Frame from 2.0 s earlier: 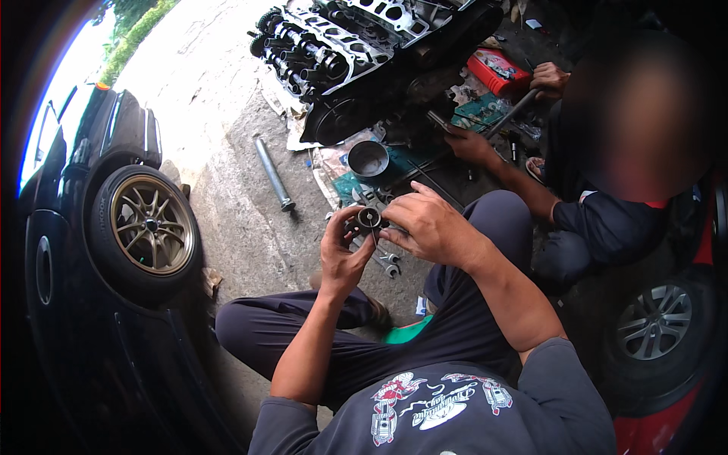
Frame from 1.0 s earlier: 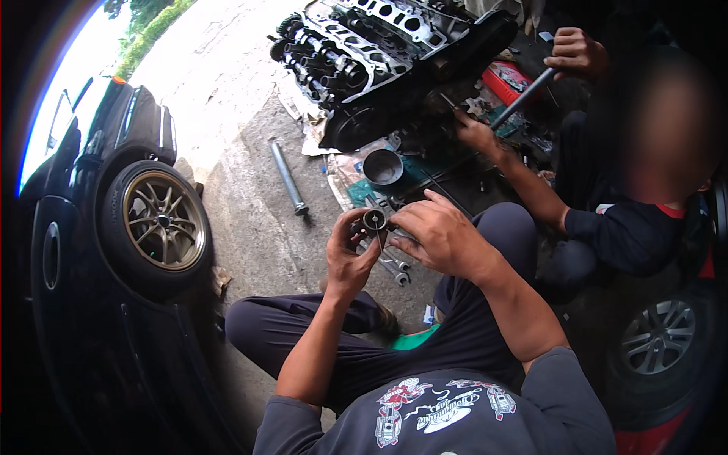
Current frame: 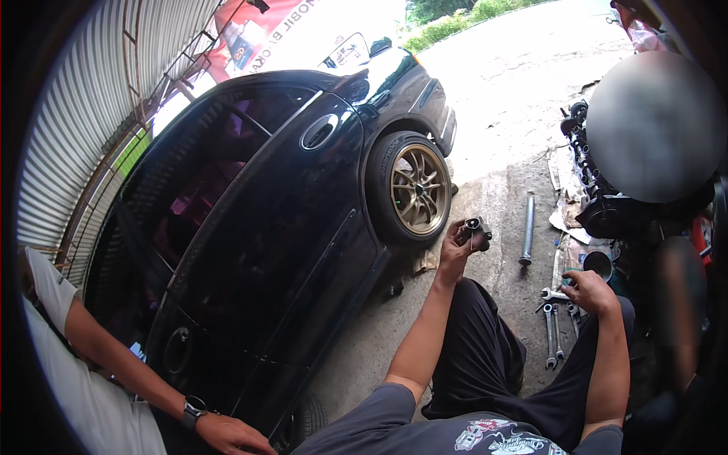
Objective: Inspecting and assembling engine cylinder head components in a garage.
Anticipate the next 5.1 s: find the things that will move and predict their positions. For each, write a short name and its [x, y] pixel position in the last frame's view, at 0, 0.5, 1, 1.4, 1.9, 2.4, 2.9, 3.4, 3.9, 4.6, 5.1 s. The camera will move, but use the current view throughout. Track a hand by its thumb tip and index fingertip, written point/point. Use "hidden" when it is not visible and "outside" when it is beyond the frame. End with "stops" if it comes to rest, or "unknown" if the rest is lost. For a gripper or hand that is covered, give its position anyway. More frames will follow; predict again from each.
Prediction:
metal tensioner with round pulley and pin: [474, 232] [490, 231] [502, 233] [609, 273] [625, 294] [640, 273] [653, 273] [648, 262] [638, 264] [613, 281] [623, 286]
left hand: [479, 236]/[471, 220] [496, 237]/[488, 218] [505, 242]/[498, 223] [609, 287]/[610, 264] [618, 305]/[625, 283] [638, 286]/[639, 266] [654, 284]/[656, 265] [646, 272]/[648, 253] [637, 274]/[640, 253] [612, 290]/[615, 272] [621, 294]/[624, 276]
right hand: [565, 290]/[567, 278] [580, 297]/[584, 284] [650, 287]/[657, 276] [611, 293]/[622, 279] [619, 300]/[631, 295] [645, 292]/[664, 285] [650, 315]/[657, 319] [673, 317]/[688, 296] [631, 332]/[636, 316] [620, 302]/[631, 296] [618, 311]/[632, 298]

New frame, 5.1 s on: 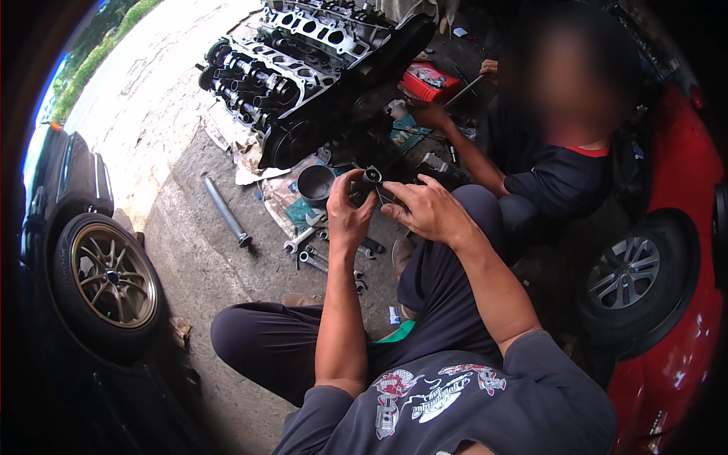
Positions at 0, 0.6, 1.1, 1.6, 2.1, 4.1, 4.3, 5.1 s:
metal tensioner with round pulley and pin: [367, 182] [355, 179] [364, 152] [396, 149] [385, 148] [384, 146] [381, 156] [369, 173]
left hand: [371, 190]/[360, 173] [360, 190]/[349, 171] [373, 159]/[364, 144] [404, 156]/[395, 139] [393, 155]/[384, 140] [392, 157]/[380, 141] [388, 164]/[377, 148] [376, 178]/[364, 161]
right hand: [386, 210]/[388, 185] [393, 205]/[392, 176] [428, 182]/[438, 170] [438, 181]/[448, 176] [435, 179]/[443, 173] stops

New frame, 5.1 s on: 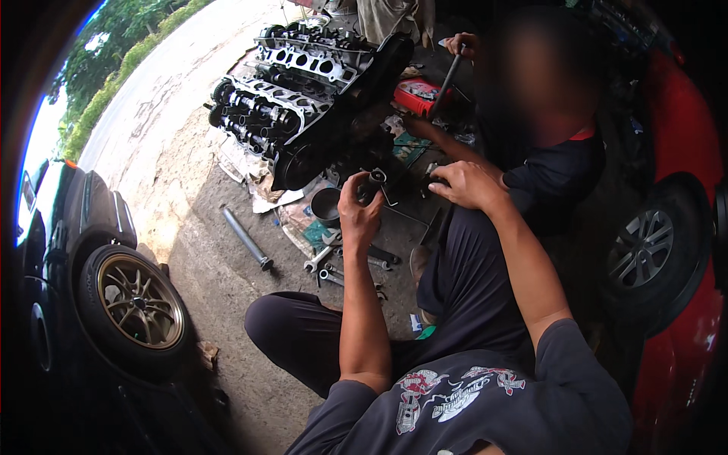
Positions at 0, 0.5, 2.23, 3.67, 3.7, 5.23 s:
metal tensioner with round pulley and pin: [372, 184] [331, 155] [285, 167] [314, 156] [314, 156] [368, 182]
left hand: [378, 188]/[366, 174] [347, 165]/[332, 144] [298, 166]/[282, 161] [305, 153]/[294, 141] [305, 152]/[292, 140] [377, 187]/[363, 171]
right hand: [433, 184]/[436, 174] [393, 208]/[390, 197] [405, 200]/[403, 189] [675, 220]/[675, 197] [697, 222]/[697, 195] [398, 168]/[400, 170]

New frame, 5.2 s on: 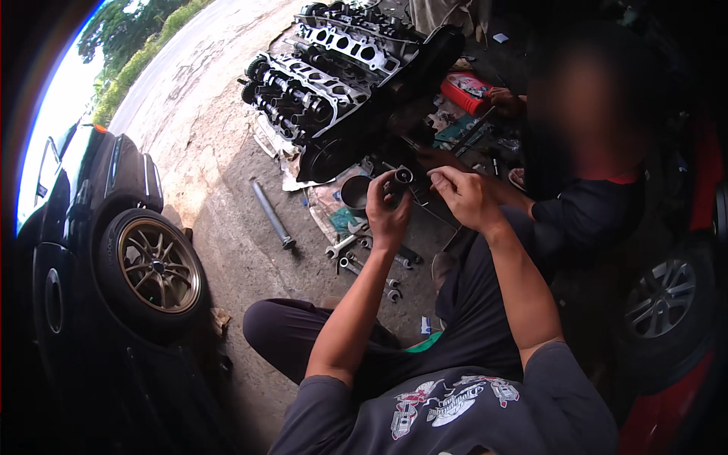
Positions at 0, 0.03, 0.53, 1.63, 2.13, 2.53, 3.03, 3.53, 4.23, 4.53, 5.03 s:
metal tensioner with round pulley and pin: [399, 182] [403, 182] [400, 196] [377, 253] [377, 252] [379, 254] [376, 247] [379, 243] [404, 232] [402, 238] [382, 222]
left hand: [408, 188]/[395, 169] [410, 189]/[397, 171] [403, 208]/[390, 186] [386, 273]/[364, 247] [385, 267]/[363, 244] [391, 267]/[367, 244] [383, 257]/[371, 241] [386, 254]/[373, 237] [398, 257]/[383, 223] [392, 253]/[383, 231] [401, 227]/[383, 209]
right hand: [432, 175]/[434, 176] [431, 178]/[435, 179] [410, 212]/[416, 209] [400, 253]/[402, 233] [399, 261]/[405, 244] [399, 259]/[408, 250] [398, 253]/[407, 245] [404, 258]/[408, 242] [408, 241]/[412, 218] [414, 251]/[417, 225] [435, 218]/[435, 190]

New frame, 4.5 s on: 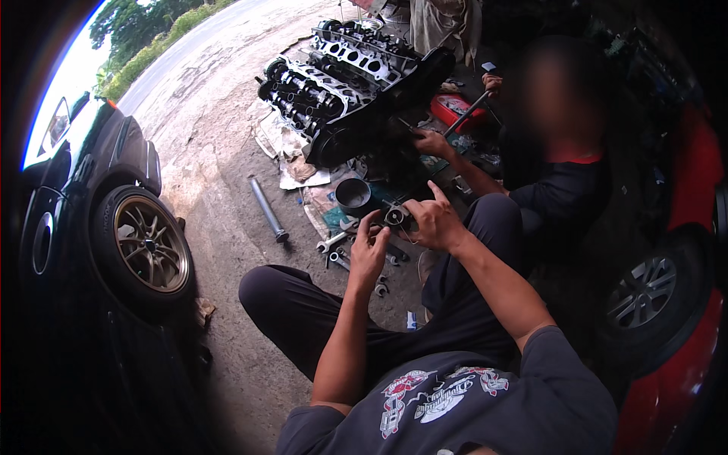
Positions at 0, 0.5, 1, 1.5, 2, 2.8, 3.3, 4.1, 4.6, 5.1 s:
metal tensioner with round pulley and pin: [394, 218] [376, 206] [369, 209] [368, 218] [366, 224] [368, 222] [367, 223] [369, 219] stops
left hand: [385, 229]/[377, 213] [393, 210]/[377, 195] [381, 214]/[369, 204] [371, 213]/[364, 209] [367, 218]/[356, 214] [376, 222]/[366, 211] stops
right hand: [404, 230]/[407, 207] [424, 194]/[423, 173] [437, 155]/[428, 150] [467, 149]/[458, 144] [462, 150]/[455, 144] [465, 150]/[459, 144] stops

